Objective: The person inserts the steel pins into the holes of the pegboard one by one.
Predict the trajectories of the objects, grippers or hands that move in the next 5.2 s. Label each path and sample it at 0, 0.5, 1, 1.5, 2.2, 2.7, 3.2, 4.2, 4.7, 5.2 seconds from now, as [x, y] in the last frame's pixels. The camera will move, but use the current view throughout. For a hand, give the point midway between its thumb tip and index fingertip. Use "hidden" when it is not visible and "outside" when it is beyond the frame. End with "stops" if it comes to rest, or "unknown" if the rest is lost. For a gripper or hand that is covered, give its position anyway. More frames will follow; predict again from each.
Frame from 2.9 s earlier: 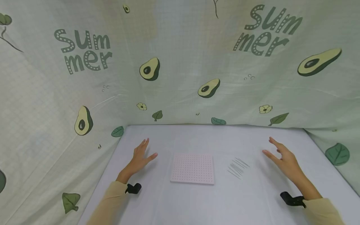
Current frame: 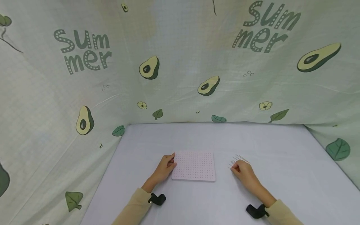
thin steel pin: hidden hidden hidden [232, 170] [229, 163] [218, 159] [197, 155] [182, 156] stops
right hand: [235, 172] [236, 171] [235, 172] [236, 172] [233, 165] [220, 158] [199, 154] [183, 155] stops

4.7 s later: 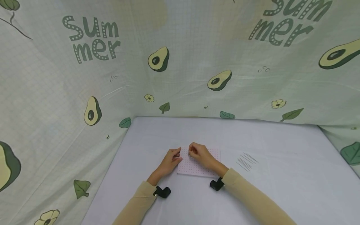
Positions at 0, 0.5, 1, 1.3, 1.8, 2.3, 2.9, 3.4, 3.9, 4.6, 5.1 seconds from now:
right hand: [190, 153] [190, 154] [193, 152] [197, 150] [209, 149] [226, 151] [239, 159] [245, 165] [245, 167] stops

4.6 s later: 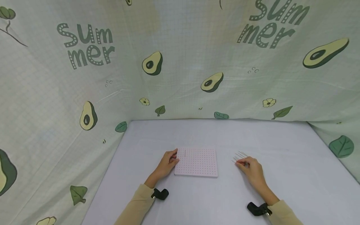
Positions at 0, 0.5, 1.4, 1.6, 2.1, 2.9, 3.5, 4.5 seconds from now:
thin steel pin: hidden [237, 164] [236, 163] [234, 160] [229, 154] [210, 151] [196, 151] [188, 153]
right hand: [240, 165] [240, 166] [239, 165] [238, 162] [232, 157] [213, 149] [199, 150] [189, 153]

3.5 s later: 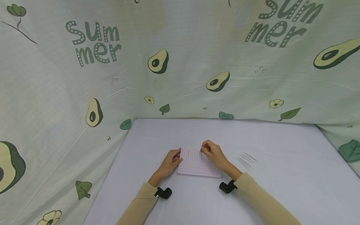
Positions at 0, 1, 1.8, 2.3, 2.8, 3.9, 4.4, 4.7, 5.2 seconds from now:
thin steel pin: [200, 151] [192, 153] stops
right hand: [203, 150] [194, 153] [192, 154] [198, 153] [208, 150] [232, 153] [241, 157] [244, 159] [247, 162]

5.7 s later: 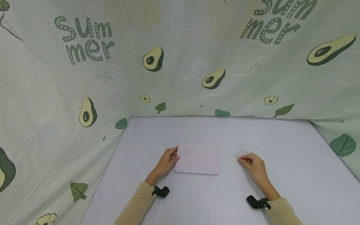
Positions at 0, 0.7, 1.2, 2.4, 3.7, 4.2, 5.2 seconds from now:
thin steel pin: hidden hidden hidden [238, 161] [238, 160] [235, 152] [218, 148]
right hand: [242, 161] [242, 162] [242, 162] [241, 162] [242, 162] [239, 154] [221, 146]

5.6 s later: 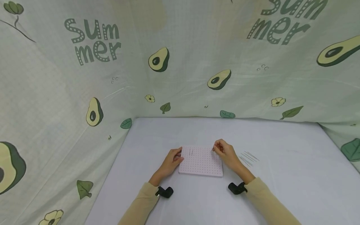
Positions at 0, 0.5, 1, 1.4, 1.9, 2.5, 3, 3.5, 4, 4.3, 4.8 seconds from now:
thin steel pin: [213, 150] [203, 151] [198, 152] [195, 153] stops
right hand: [216, 149] [206, 151] [200, 152] [198, 152] [198, 152] [195, 153] [197, 154] [204, 152] [212, 151] [218, 150] [230, 150]

